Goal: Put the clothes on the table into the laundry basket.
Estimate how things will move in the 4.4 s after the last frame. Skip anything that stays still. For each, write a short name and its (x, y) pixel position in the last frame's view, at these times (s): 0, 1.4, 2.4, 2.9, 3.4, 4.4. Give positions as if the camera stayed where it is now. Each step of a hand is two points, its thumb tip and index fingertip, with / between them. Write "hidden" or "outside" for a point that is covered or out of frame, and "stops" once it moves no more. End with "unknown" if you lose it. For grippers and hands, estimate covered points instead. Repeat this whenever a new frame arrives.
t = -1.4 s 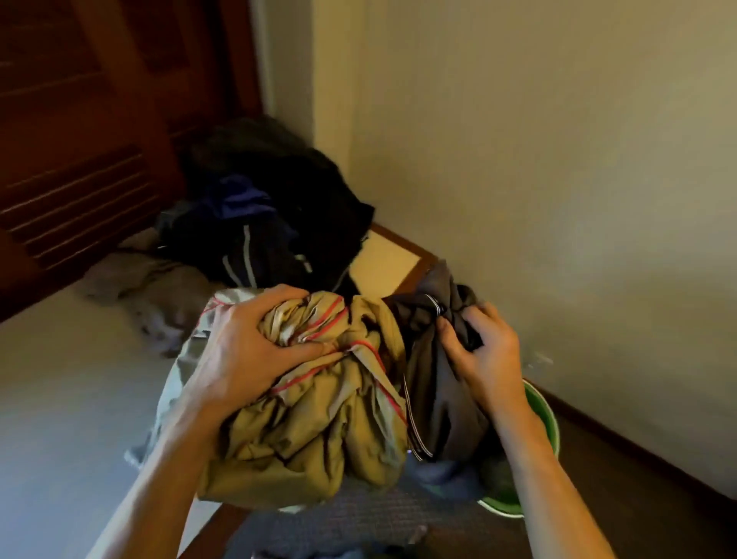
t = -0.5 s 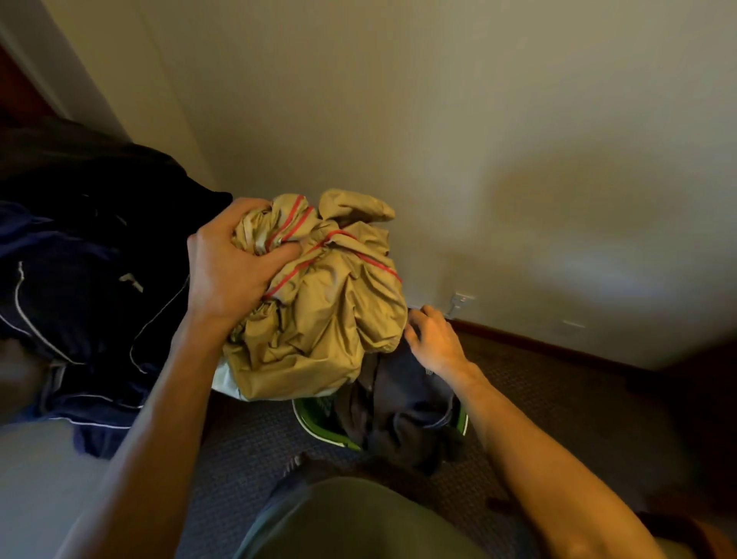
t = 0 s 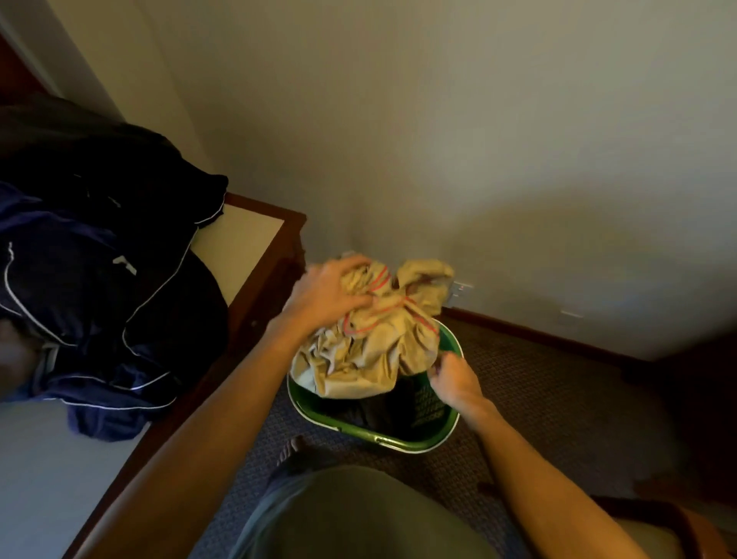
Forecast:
khaki garment with red stripes: (371, 334) (252, 384) hidden hidden hidden hidden
gray-brown trousers: (14, 355) (14, 355) outside outside outside outside
blue garment with yellow patch: (25, 210) (25, 210) (25, 210) (25, 210) outside outside
left hand: (380, 301)/(369, 262) (1, 402)/(3, 385) outside outside outside outside
right hand: (428, 368)/(429, 371) (81, 358)/(79, 362) outside outside outside outside

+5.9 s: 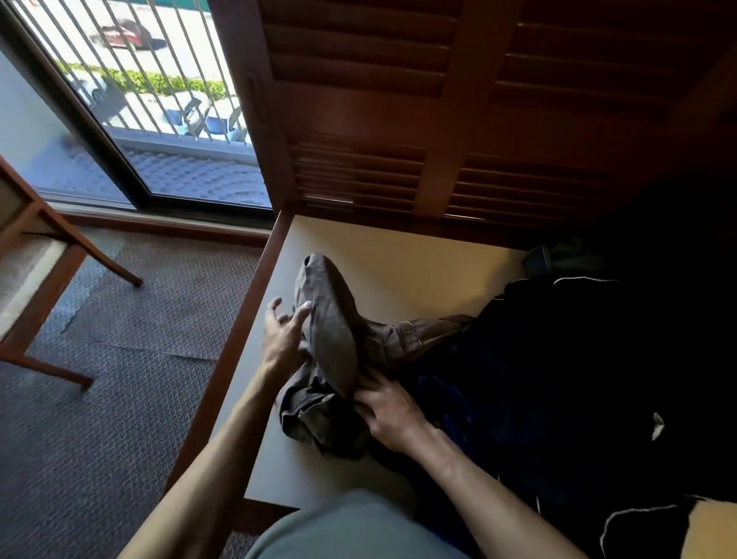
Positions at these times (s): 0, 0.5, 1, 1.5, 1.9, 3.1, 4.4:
gray-brown trousers: (334, 357) (338, 372) (340, 356) (321, 360) (318, 362) (312, 377) (369, 414)
blue garment with yellow patch: (443, 409) (443, 409) (443, 409) (443, 409) (424, 432) (394, 430) (445, 500)
left hand: (313, 303)/(291, 298) (362, 375)/(327, 321) (338, 355)/(310, 317) (290, 313)/(271, 302) (347, 370)/(349, 330) (339, 378)/(343, 352) (404, 428)/(405, 382)
right hand: (355, 405)/(350, 401) (444, 330)/(446, 344) (355, 319)/(344, 301) (371, 418)/(358, 392) (411, 414)/(406, 376) (397, 381)/(402, 380) (469, 447)/(476, 467)

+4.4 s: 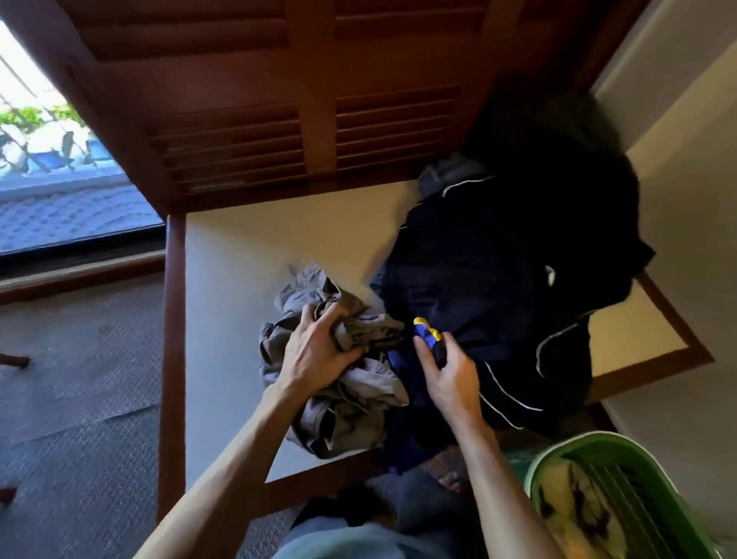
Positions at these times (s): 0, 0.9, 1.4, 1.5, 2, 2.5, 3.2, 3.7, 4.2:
gray-brown trousers: (334, 367) (615, 453) (666, 516) (671, 520) (593, 535) (593, 535) (593, 535) hidden hidden
blue garment with yellow patch: (417, 392) outside outside outside hidden hidden hidden hidden hidden
navy jacket with white piping: (466, 282) (466, 282) (466, 282) (466, 282) (466, 282) (466, 282) (466, 282) (460, 266) (443, 288)
left hand: (363, 351)/(350, 314) outside outside outside outside/(680, 538) (647, 475)/(631, 431) (442, 354)/(450, 316) (425, 300)/(423, 304) (378, 262)/(389, 269)
right hand: (420, 340)/(431, 355) outside outside outside outside (648, 500)/(646, 506) (495, 325)/(513, 309) (485, 308)/(488, 309) (477, 257)/(477, 259)

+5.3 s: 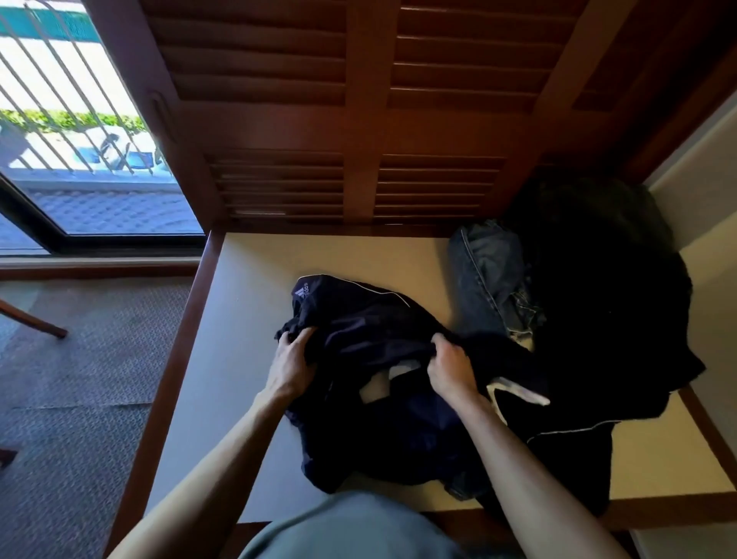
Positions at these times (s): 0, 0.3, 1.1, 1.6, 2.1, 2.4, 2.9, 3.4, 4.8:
navy jacket with white piping: (374, 380) (355, 384) (348, 385) (314, 375) (310, 370) (294, 349) (303, 349) (304, 340) (304, 340)
blue denim jeans: (493, 282) (493, 282) (493, 282) (493, 282) (493, 282) (493, 282) (479, 355) (472, 332) (449, 318)
left hand: (316, 362)/(315, 328) (322, 321)/(314, 310) (331, 389)/(320, 358) (255, 328)/(246, 309) (322, 357)/(310, 325) (288, 312)/(272, 303) (354, 324)/(337, 301) (476, 312)/(449, 300) (436, 334)/(434, 271)
right hand: (441, 361)/(431, 348) (325, 353)/(328, 342) (378, 369)/(367, 361) (278, 388)/(291, 343) (326, 387)/(341, 358) (292, 377)/(280, 346) (467, 339)/(494, 333) (440, 352)/(438, 339) (485, 351)/(479, 348)

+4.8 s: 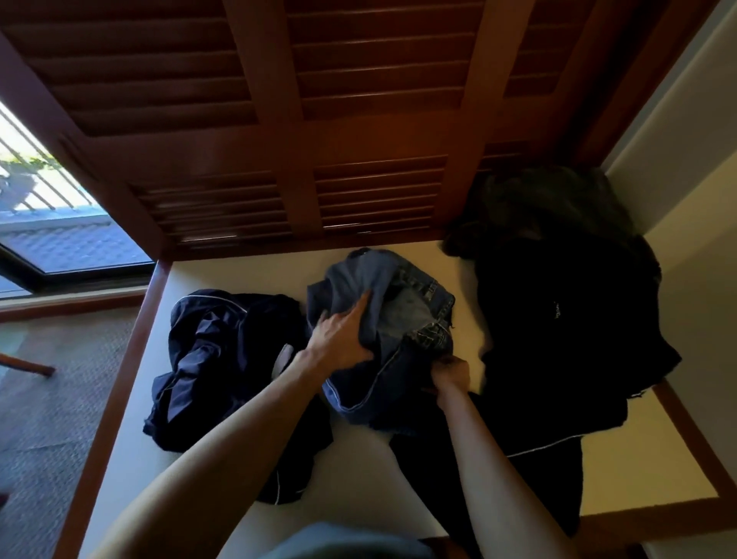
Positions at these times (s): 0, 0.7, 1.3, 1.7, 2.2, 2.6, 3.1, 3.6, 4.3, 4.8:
navy jacket with white piping: (230, 375) (230, 375) (230, 375) (231, 388) (243, 387) (243, 388) (240, 419) (240, 476) outside outside
blue denim jeans: (382, 337) (372, 318) (361, 330) (365, 338) (363, 324) (360, 332) (355, 379) (410, 531) hidden outside
left hand: (369, 355)/(365, 287) (366, 406)/(387, 346) (339, 414)/(342, 375) (247, 347)/(207, 321) (281, 377)/(254, 351) (277, 371)/(251, 320) (267, 384)/(258, 333) (303, 437)/(324, 372) outside unknown
right hand: (434, 364)/(429, 362) (424, 350)/(421, 337) (347, 357)/(352, 314) (344, 361)/(389, 306) (347, 345)/(382, 310) (352, 341)/(368, 323) (352, 372)/(372, 355) (406, 493)/(444, 486) outside outside

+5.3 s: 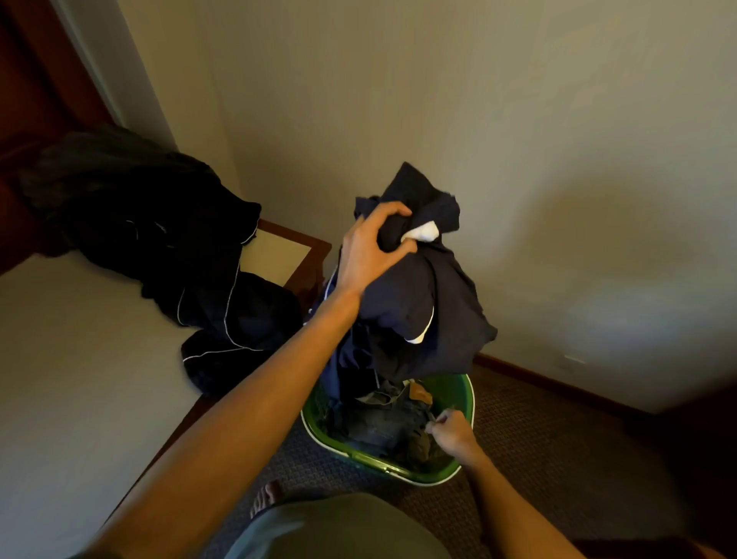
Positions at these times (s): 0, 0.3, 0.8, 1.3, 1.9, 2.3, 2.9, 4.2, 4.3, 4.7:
navy jacket with white piping: (403, 294) (390, 400) (381, 407) (381, 407) (381, 407) (381, 407) hidden hidden hidden hidden
black garment with white piping: (201, 259) (201, 259) (201, 259) (201, 259) (193, 270) (210, 276) (138, 343) (11, 418) (9, 421) (21, 405)
left hand: (413, 243)/(407, 214) (392, 339)/(389, 325) (294, 347)/(298, 342) (166, 311)/(170, 306) (108, 284)/(111, 278) (120, 260)/(121, 256) (103, 354)/(50, 329) outside outside outside
right hand: (426, 430)/(433, 431) (432, 439)/(437, 440) (345, 384)/(349, 386) (217, 301)/(223, 305) (166, 242)/(178, 239) (195, 259)/(206, 240) (114, 360)/(114, 355) (42, 377)/(49, 331) (49, 351)/(83, 327) outside

